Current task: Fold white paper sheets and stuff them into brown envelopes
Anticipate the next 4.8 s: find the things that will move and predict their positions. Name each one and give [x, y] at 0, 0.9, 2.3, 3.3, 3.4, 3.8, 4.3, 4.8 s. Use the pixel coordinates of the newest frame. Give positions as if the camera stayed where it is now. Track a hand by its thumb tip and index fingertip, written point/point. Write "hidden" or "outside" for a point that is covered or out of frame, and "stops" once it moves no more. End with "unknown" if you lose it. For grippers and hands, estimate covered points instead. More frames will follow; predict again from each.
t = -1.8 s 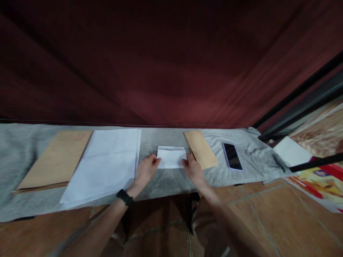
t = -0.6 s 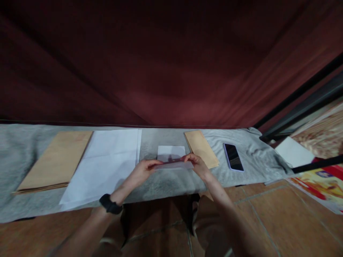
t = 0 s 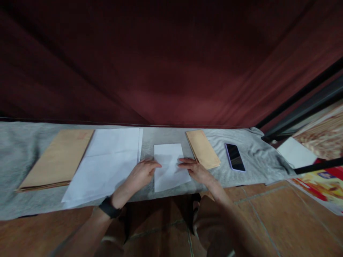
folded white paper sheet: [170, 166] [170, 162] [170, 156] stops
left hand: [153, 168]/[163, 167] [172, 157]/[174, 148] [159, 163]/[153, 169] [157, 156]/[157, 151] [162, 158]/[164, 151] [168, 160]/[167, 150] [170, 159]/[166, 149] [171, 159]/[167, 149]
right hand: [190, 170]/[177, 166] [187, 180]/[175, 168] [183, 158]/[185, 165] [182, 156]/[185, 157] [182, 155]/[185, 157] [181, 153]/[184, 155] [181, 153]/[183, 152] [180, 152]/[182, 149]

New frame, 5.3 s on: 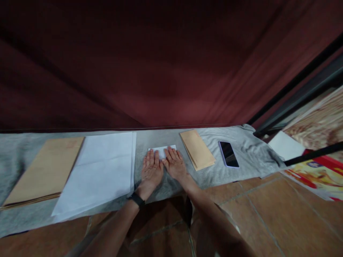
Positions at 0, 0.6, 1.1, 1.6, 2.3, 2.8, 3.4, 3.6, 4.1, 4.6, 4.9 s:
folded white paper sheet: [162, 155] [162, 156] [164, 156] [169, 152] [156, 147] [167, 159] [166, 164] [164, 165] [165, 164] [166, 163] [166, 160]
left hand: [160, 163]/[158, 153] [153, 158]/[152, 149] [156, 161]/[153, 148] [159, 164]/[167, 162] [141, 149]/[134, 155] unknown
right hand: [163, 160]/[165, 151] [172, 159]/[176, 149] [174, 160]/[175, 149] unknown

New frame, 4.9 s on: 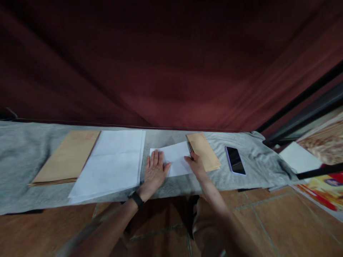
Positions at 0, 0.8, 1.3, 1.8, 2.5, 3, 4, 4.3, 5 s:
left hand: [169, 163]/[162, 151] [173, 168]/[177, 162] [176, 159]/[178, 152] [171, 165]/[169, 156] [161, 180]/[167, 174] [161, 163]/[160, 164] [157, 154]/[157, 158] [156, 153]/[156, 155] [156, 153]/[155, 153]
right hand: [187, 155]/[187, 158] [173, 180]/[167, 177] [174, 180]/[165, 174] [178, 180]/[170, 172] [183, 178]/[176, 173] [182, 163]/[183, 167] [181, 153]/[184, 155] [180, 153]/[185, 153] [169, 158]/[170, 150]

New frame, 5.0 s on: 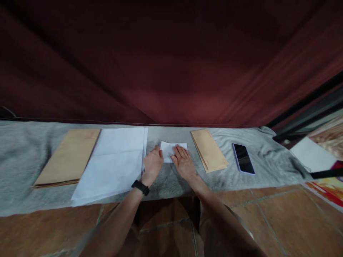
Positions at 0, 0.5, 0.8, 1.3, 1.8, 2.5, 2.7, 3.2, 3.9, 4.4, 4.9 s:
folded white paper sheet: [173, 152] [172, 152] [173, 151] [175, 153] [174, 153] [178, 142] [180, 146] [178, 156] [175, 162] stops
left hand: [160, 151]/[158, 151] [161, 151]/[160, 149] [179, 157]/[175, 147] [171, 158]/[166, 147] [165, 157]/[163, 148] [163, 145]/[159, 139] [169, 149]/[164, 142] [169, 157]/[170, 152] [165, 158]/[165, 144] [178, 161]/[176, 151] [179, 168]/[172, 155]
right hand: [173, 157]/[173, 148] [173, 158]/[174, 148] [177, 159]/[174, 149] [182, 157]/[184, 147] [174, 166]/[177, 153] [185, 153]/[181, 148] [184, 151]/[181, 149] [188, 153]/[190, 153] [189, 156]/[188, 146] [177, 167]/[176, 155] [181, 165]/[180, 155]

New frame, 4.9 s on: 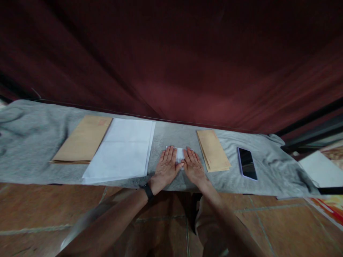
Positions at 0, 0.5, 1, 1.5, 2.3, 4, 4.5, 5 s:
brown envelope: [84, 138] [84, 138] [84, 138] [84, 138] [84, 138] [45, 128] [83, 138] hidden
stack of brown envelopes: [84, 141] [84, 141] [84, 141] [84, 141] [84, 141] [53, 132] [89, 140] [92, 137]
left hand: [182, 164]/[176, 150] [180, 164]/[174, 150] [180, 164]/[175, 152] [180, 164]/[175, 151] [173, 154]/[172, 155] [51, 140]/[32, 144] [83, 148]/[73, 148] unknown
right hand: [184, 161]/[184, 151] [185, 162]/[186, 151] [187, 160]/[191, 150] [192, 157]/[193, 153] [194, 150]/[195, 152] [192, 154]/[194, 156] stops

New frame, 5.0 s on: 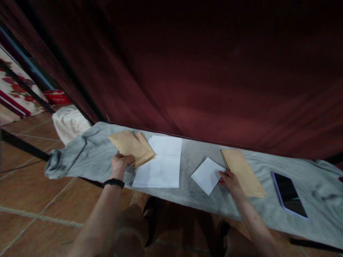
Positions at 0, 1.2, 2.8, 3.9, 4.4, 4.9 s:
folded white paper sheet: [208, 176] [217, 173] stops
brown envelope: hidden [196, 147] [207, 169] [207, 187] [209, 188] [206, 174]
right hand: [218, 172]/[219, 173] [214, 165]/[210, 163] [226, 169]/[223, 166] [220, 198]/[215, 193] unknown

